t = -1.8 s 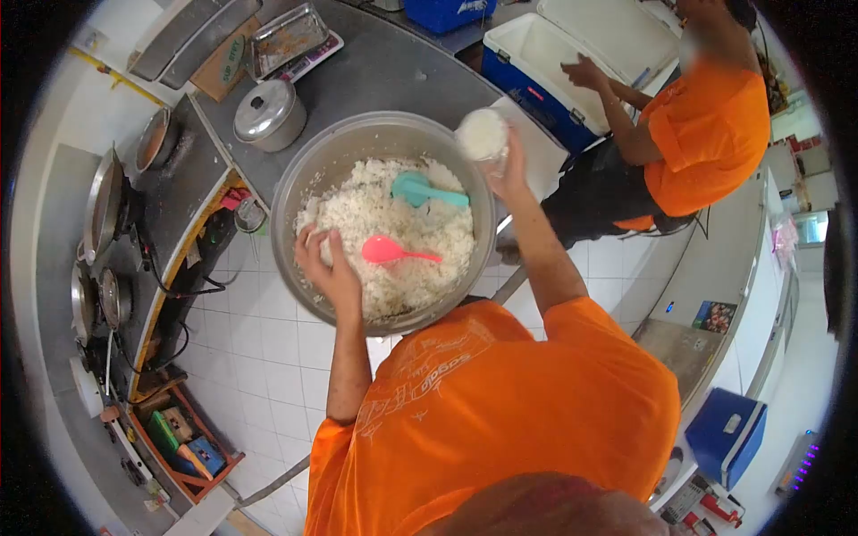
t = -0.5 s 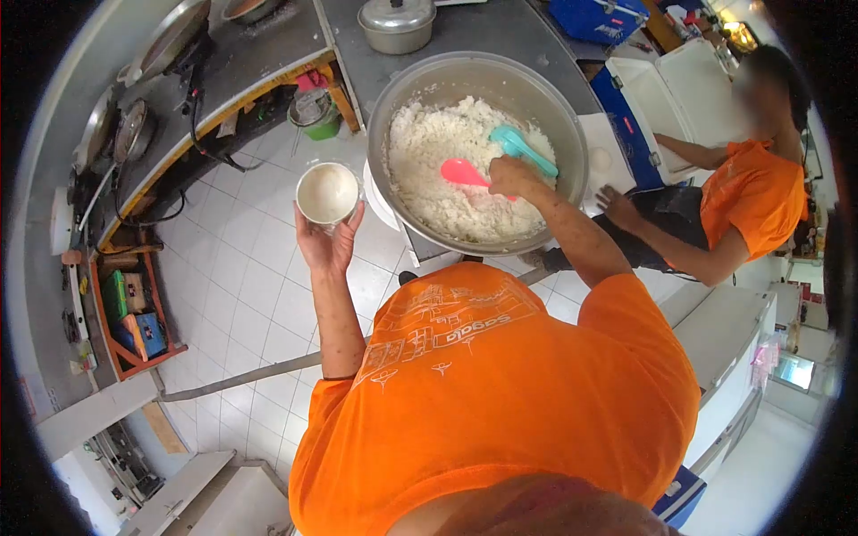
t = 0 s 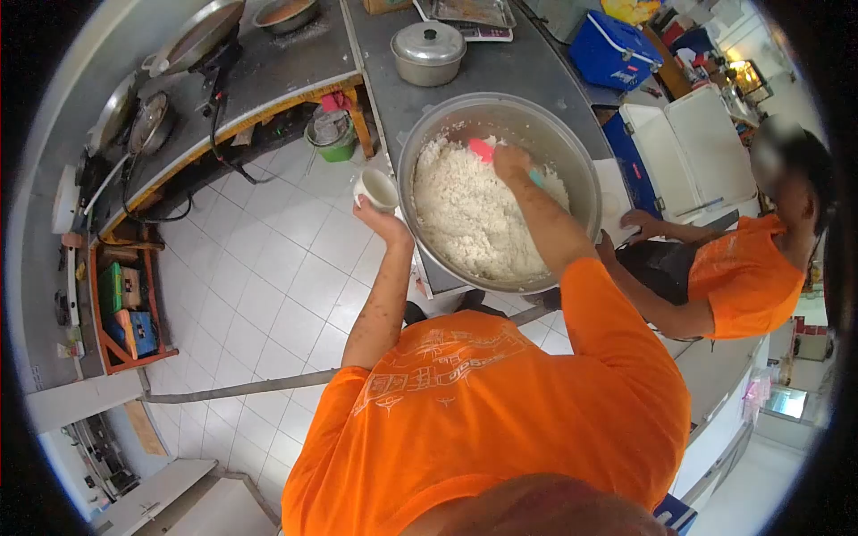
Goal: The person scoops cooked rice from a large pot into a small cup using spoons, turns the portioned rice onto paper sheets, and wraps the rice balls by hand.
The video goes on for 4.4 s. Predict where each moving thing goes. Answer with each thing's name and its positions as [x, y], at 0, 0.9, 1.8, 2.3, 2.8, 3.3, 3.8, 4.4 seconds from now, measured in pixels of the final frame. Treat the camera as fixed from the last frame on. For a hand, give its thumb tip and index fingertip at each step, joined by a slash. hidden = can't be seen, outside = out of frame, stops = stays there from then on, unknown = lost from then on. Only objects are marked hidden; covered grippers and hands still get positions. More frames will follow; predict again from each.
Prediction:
small white cup: [377, 190] [383, 192] [455, 162] [438, 163] [377, 188] [383, 186] [393, 183] [477, 183]
pink rice spoon: [487, 153] [456, 190] [501, 155] [470, 141] [440, 210] [438, 190] [466, 184] [513, 163]
left hand: [358, 199]/[361, 189] [375, 203]/[364, 196] [441, 144]/[444, 139] [410, 157]/[442, 152] [353, 197]/[366, 172] [359, 195]/[368, 174] [366, 187]/[380, 170] [455, 168]/[478, 168]
right hand: [492, 155]/[497, 158] [460, 199]/[471, 195] [508, 156]/[506, 155] [508, 169]/[498, 150] [454, 216]/[459, 210] [449, 199]/[449, 191] [483, 200]/[481, 200] [537, 195]/[532, 181]

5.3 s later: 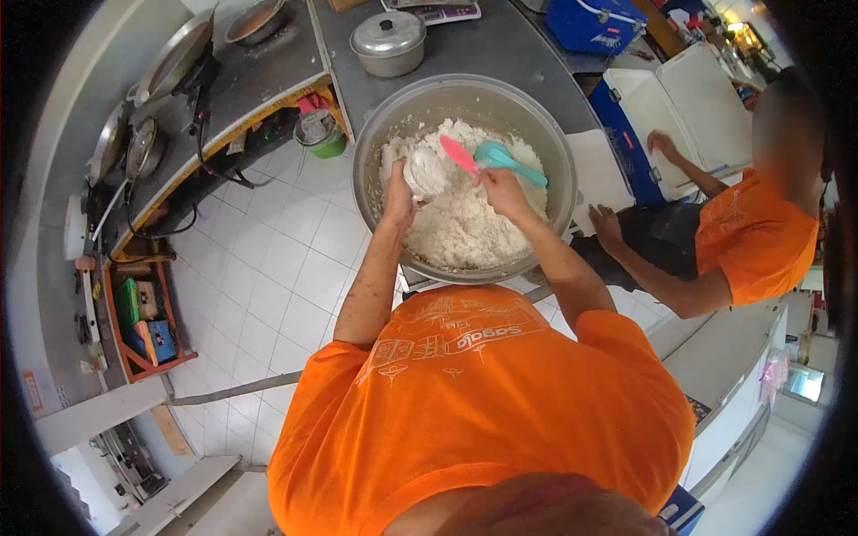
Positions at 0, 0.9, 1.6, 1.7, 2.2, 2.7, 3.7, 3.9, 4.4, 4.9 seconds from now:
small white cup: [425, 173] [521, 155] [603, 146] [607, 151] [570, 136] [568, 99] [438, 196] [419, 198] [386, 212] [364, 221]
pink rice spoon: [461, 155] [476, 213] stops
left hand: [401, 157]/[419, 152] [462, 170]/[433, 148] [479, 191]/[448, 161] [487, 185]/[467, 162] [434, 218]/[393, 194] [457, 201]/[386, 145] [461, 230]/[430, 174] [449, 236]/[421, 178] [393, 237]/[378, 189] [319, 214]/[357, 198]
right hand: [476, 172]/[475, 181] [545, 153]/[519, 140] [618, 152]/[618, 147] [619, 146]/[618, 142] [567, 129]/[575, 126] [579, 104]/[583, 101] [442, 237]/[440, 231] [505, 230]/[503, 223] [536, 281]/[555, 269] [553, 249]/[583, 236]

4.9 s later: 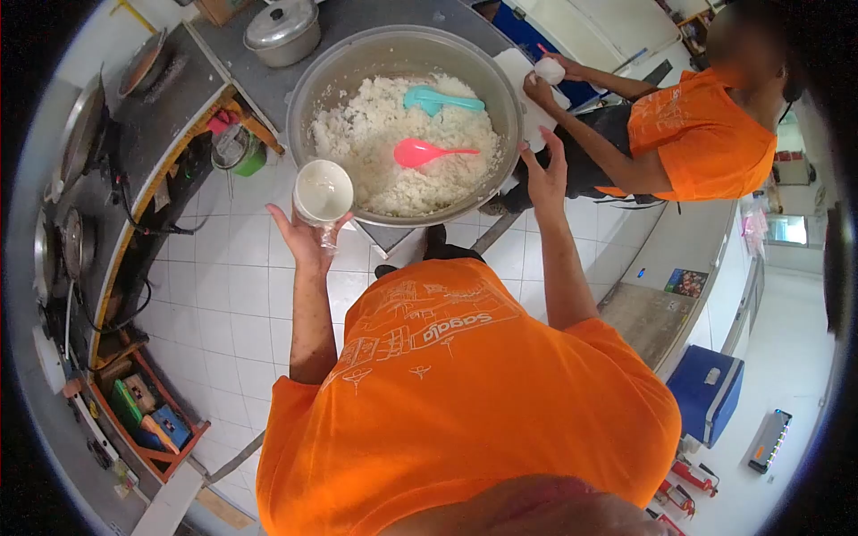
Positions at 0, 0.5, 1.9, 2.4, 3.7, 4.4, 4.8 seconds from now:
small white cup: [323, 193] [293, 224] [367, 148] [395, 123] [379, 131] [363, 132] [357, 130]
pink rice spoon: [425, 153] [421, 152] [445, 144] [408, 86] [401, 112] [375, 130] [373, 123]
left hand: [274, 202]/[307, 176] [258, 237]/[281, 211] [359, 130]/[358, 128] [373, 123]/[396, 110] [349, 120]/[372, 110] [334, 122]/[350, 111] [324, 121]/[343, 107]
right hand: [520, 155]/[542, 135] [465, 140]/[460, 132] [459, 145]/[451, 146] [452, 92]/[442, 79] [435, 120]/[429, 131] [403, 130]/[410, 155] [397, 128]/[407, 152]

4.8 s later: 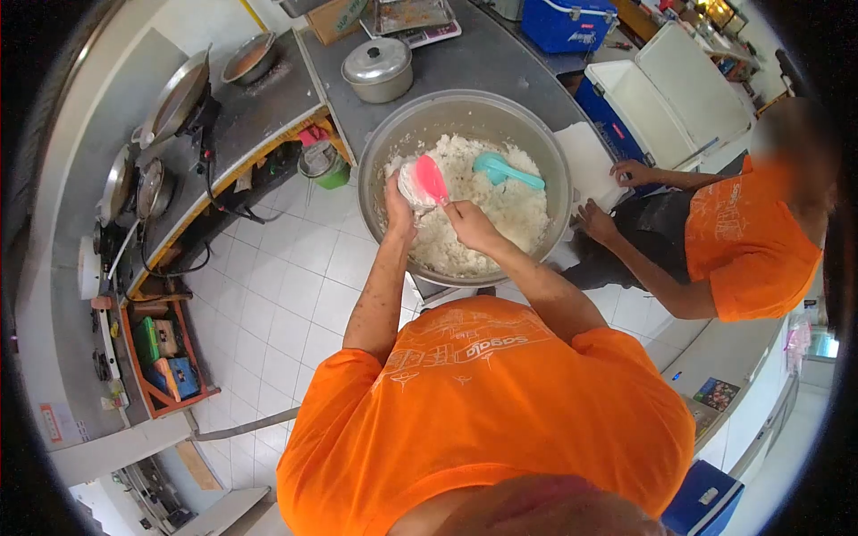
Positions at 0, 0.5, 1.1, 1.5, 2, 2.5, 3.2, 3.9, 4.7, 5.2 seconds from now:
small white cup: [418, 185] [401, 184] [605, 138] [603, 137] [386, 189] [345, 220] [367, 218] [368, 216] [395, 183] [433, 179]
pink rice spoon: [433, 182] [470, 214] [473, 228] [473, 228] [473, 228] [509, 201] [457, 228] [469, 222] [460, 202] [440, 157]
left hand: [391, 170]/[411, 161] [377, 172]/[402, 161] [441, 178]/[421, 166] [442, 193]/[439, 187] [350, 193]/[390, 167] [321, 232]/[331, 214] [357, 228]/[346, 213] [360, 228]/[347, 211] [381, 161]/[387, 164] [404, 172]/[441, 166]
right hand: [449, 194]/[455, 217] [480, 212]/[485, 209] [595, 136]/[604, 127] [589, 144]/[606, 128] [489, 214]/[489, 200] [516, 204]/[524, 204] [478, 240]/[484, 237] [469, 228]/[476, 229] [474, 198]/[473, 195] [482, 169]/[464, 151]

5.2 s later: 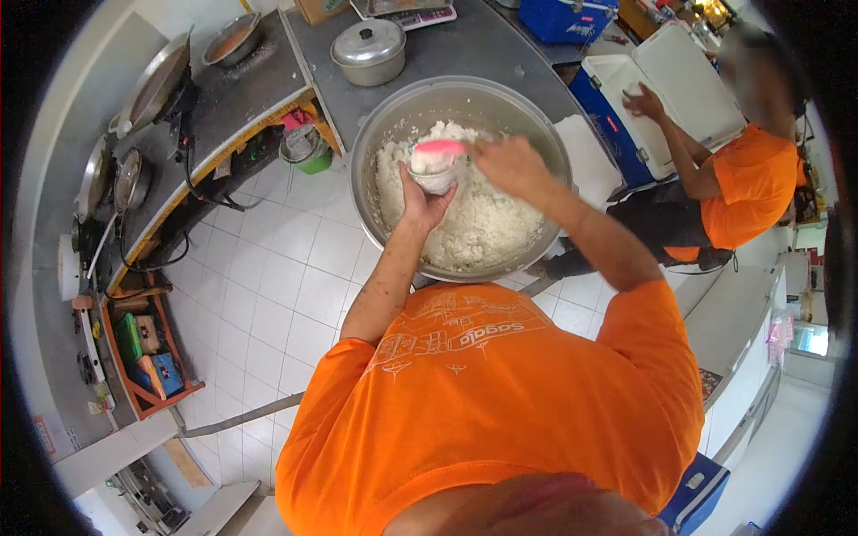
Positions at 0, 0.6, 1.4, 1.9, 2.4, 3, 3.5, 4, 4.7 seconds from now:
small white cup: [432, 169] [434, 183] [354, 198] [355, 202] [428, 185] [460, 174] [530, 159] [580, 168] [617, 163]
pink rice spoon: [445, 147] [446, 186] [449, 205] [418, 220] [437, 176] [455, 166] [470, 222] [470, 222] [460, 213]
left hand: [402, 161]/[440, 155] [402, 153]/[440, 158] [311, 187]/[348, 173] [315, 192]/[351, 178] [395, 159]/[427, 155] [431, 154]/[455, 150] [489, 151]/[469, 144] [450, 181]/[432, 171] [445, 192]/[433, 197]
right hand: [488, 161]/[470, 142] [470, 190]/[468, 190] [464, 204]/[473, 202] [434, 229]/[437, 229] [471, 197]/[474, 191] [499, 184]/[500, 193] [520, 167]/[495, 153] [571, 168]/[582, 158] [469, 232]/[465, 214]

